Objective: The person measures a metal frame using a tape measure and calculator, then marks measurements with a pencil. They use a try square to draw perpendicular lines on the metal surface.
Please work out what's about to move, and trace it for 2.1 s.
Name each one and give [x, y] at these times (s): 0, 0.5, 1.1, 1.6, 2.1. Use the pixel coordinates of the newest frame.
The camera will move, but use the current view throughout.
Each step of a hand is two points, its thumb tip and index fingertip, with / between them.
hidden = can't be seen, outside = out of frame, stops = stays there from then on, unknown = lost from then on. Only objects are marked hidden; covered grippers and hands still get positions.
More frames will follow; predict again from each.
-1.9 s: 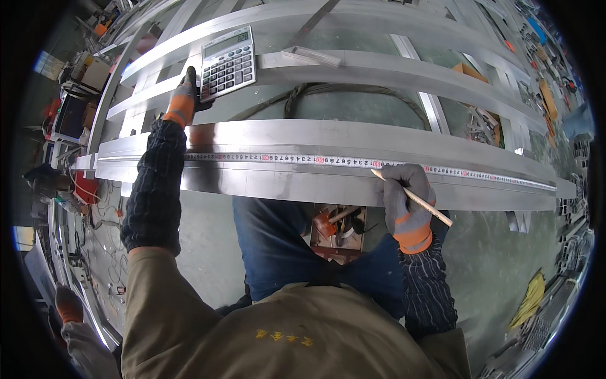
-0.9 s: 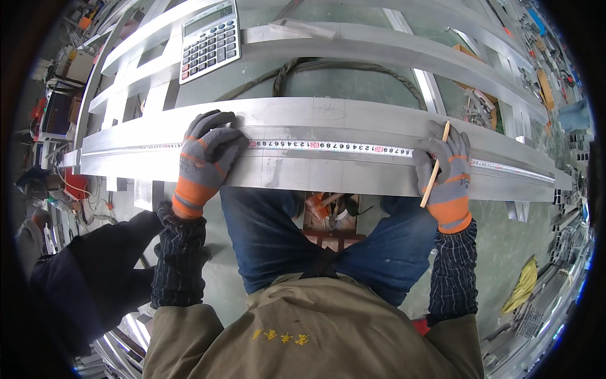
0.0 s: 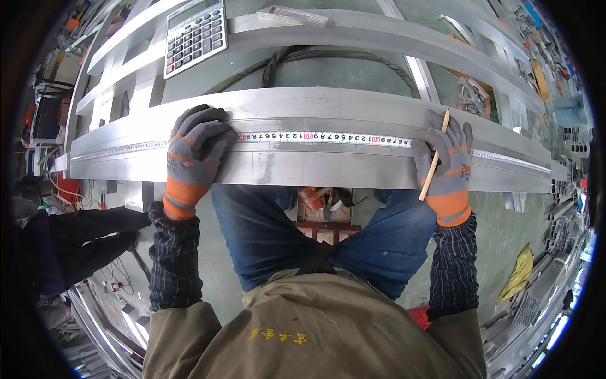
wooden pencil: [435, 157] [434, 157] [432, 154] [479, 278] [475, 201]
red tape measure: [311, 136] [311, 136] [334, 132] [329, 137] [378, 159]
left hand: [226, 137]/[227, 128] [224, 138]/[227, 128] [216, 136]/[220, 128] [202, 146]/[204, 141] [208, 155]/[207, 153]
right hand: [419, 148]/[423, 140] [418, 148]/[423, 136] [418, 145]/[422, 134] [474, 278]/[487, 235] [484, 192]/[471, 169]

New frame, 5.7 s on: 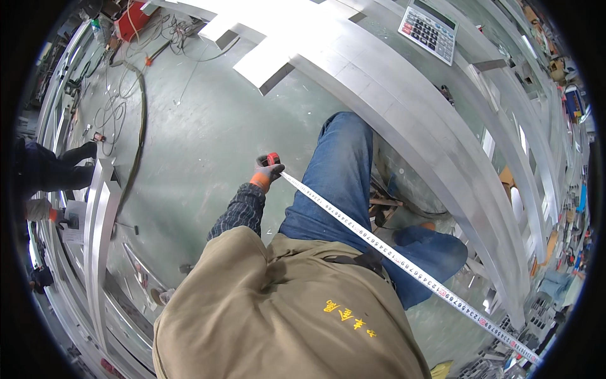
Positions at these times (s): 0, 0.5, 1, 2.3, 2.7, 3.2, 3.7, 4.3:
wooden pencil: hidden hidden hidden [419, 259] [439, 259] [513, 155] [481, 100] [446, 229]
red tape measure: [273, 161] [265, 158] [315, 161] [375, 212] [371, 131] [356, 52] [366, 55] [366, 55]
steel try square: [485, 74] [485, 74] [485, 74] [485, 74] [485, 74] [485, 74] [484, 72] [491, 131]
left hand: [282, 166]/[269, 154] [277, 162]/[269, 150] [278, 151]/[270, 139] [390, 231]/[378, 198] [386, 166]/[381, 114] [357, 78]/[359, 31] [354, 126]/[367, 67] [442, 186]/[439, 151]

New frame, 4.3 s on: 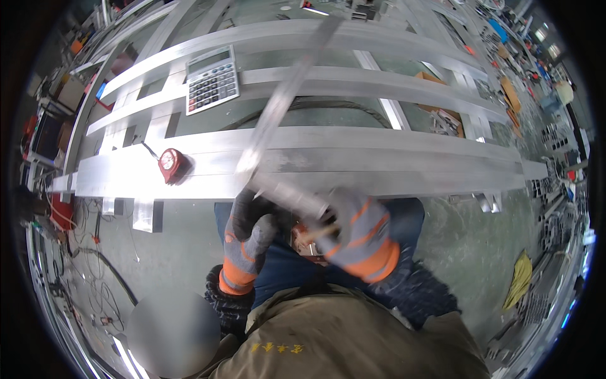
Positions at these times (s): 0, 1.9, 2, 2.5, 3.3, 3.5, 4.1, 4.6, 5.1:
wooden pencil: [322, 232] [343, 224] [340, 226] [349, 227] [354, 231] [356, 232] [358, 230] [382, 235] [407, 156]
steel try square: [271, 128] [315, 171] [314, 168] [325, 167] [328, 166] [329, 166] [331, 167] [330, 171] [334, 167]
left hand: [266, 216]/[260, 182] [289, 122]/[288, 115] [291, 116]/[289, 108] [306, 114]/[301, 108] [311, 132]/[308, 115] [311, 133]/[309, 115] [311, 131]/[311, 112] stops
right hand: [311, 222]/[328, 190] [326, 237]/[322, 235] [323, 230]/[320, 231] [328, 230]/[324, 231] [338, 233]/[335, 232] [339, 232]/[336, 231] [339, 229]/[336, 232] [364, 230]/[356, 226] [410, 147]/[398, 133]

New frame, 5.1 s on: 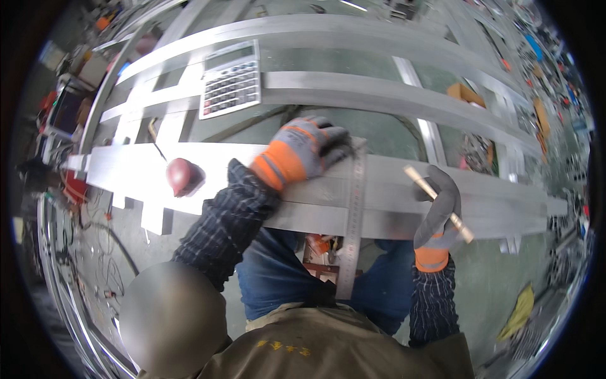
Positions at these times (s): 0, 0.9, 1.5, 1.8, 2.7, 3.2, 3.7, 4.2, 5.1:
wooden pencil: [438, 203] [439, 202] [440, 193] [441, 188] [428, 209] [396, 210] [389, 187] [392, 210] [394, 250]
steel try square: [357, 197] [367, 198] [369, 198] [372, 192] [354, 197] [353, 197] [355, 197] [356, 198] [281, 158]
left hand: [342, 152]/[341, 134] [339, 163]/[347, 137] [352, 155]/[349, 139] [353, 154]/[351, 136] [339, 151]/[340, 132] [336, 150]/[338, 132] [337, 150]/[339, 131] [338, 149]/[342, 130] [268, 78]/[295, 99]
right hand: [444, 197]/[433, 172] [435, 187]/[433, 165] [435, 180]/[432, 162] [433, 176]/[432, 159] [429, 203]/[427, 177] [392, 204]/[391, 187] [379, 188]/[382, 172] [384, 213]/[382, 201] [381, 239]/[378, 232]

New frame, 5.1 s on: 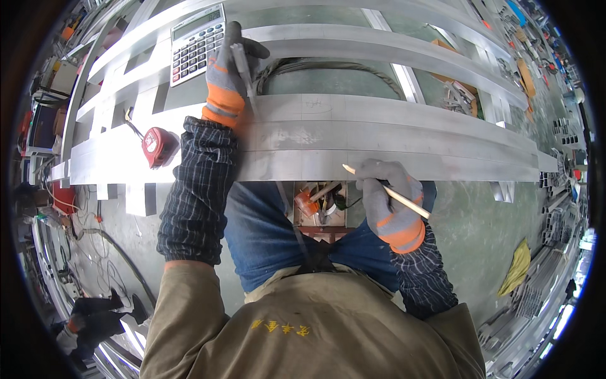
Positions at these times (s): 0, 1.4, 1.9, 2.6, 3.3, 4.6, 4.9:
wooden pencil: [386, 190] [396, 137] [376, 231] [384, 245] [386, 246] [404, 139] [397, 129]
steel try square: [254, 109] [257, 123] [302, 120] [360, 143] stops
left hand: [232, 31]/[263, 50] [234, 28]/[263, 55] [274, 44]/[270, 35] [345, 102]/[332, 76] [341, 97]/[337, 76] stops
right hand: [370, 180]/[366, 172] [382, 127]/[375, 117] [362, 225]/[357, 203] [362, 225]/[350, 224] [357, 238]/[355, 231] [396, 133]/[395, 119] [386, 126]/[385, 112]

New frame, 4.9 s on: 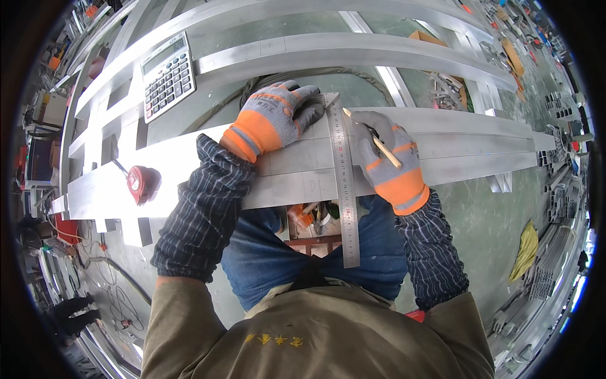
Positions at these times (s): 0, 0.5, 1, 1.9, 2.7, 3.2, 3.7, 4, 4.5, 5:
wooden pencil: [373, 138] [390, 197] [409, 227] [433, 155] [431, 155] [406, 136] [402, 129] [404, 125] [422, 194] [459, 228]
steel try square: [342, 156] [343, 157] [337, 157] [357, 153] [362, 153] [363, 154] [364, 154] [364, 152] [365, 153] [328, 100]
left hand: [311, 112]/[310, 90] [314, 112]/[311, 91] [311, 111]/[310, 89] [336, 107]/[330, 88] [336, 108]/[334, 88] [339, 109]/[335, 89] [339, 108]/[335, 89] [338, 105]/[335, 86] [341, 106]/[335, 86] [265, 56]/[262, 32]
right hand: [361, 137]/[359, 122] [376, 194]/[374, 185] [398, 223]/[396, 213] [423, 146]/[422, 133] [420, 147]/[420, 133] [395, 133]/[393, 121] [391, 125]/[387, 115] [390, 124]/[387, 114] [407, 196]/[406, 191] [455, 218]/[444, 208]

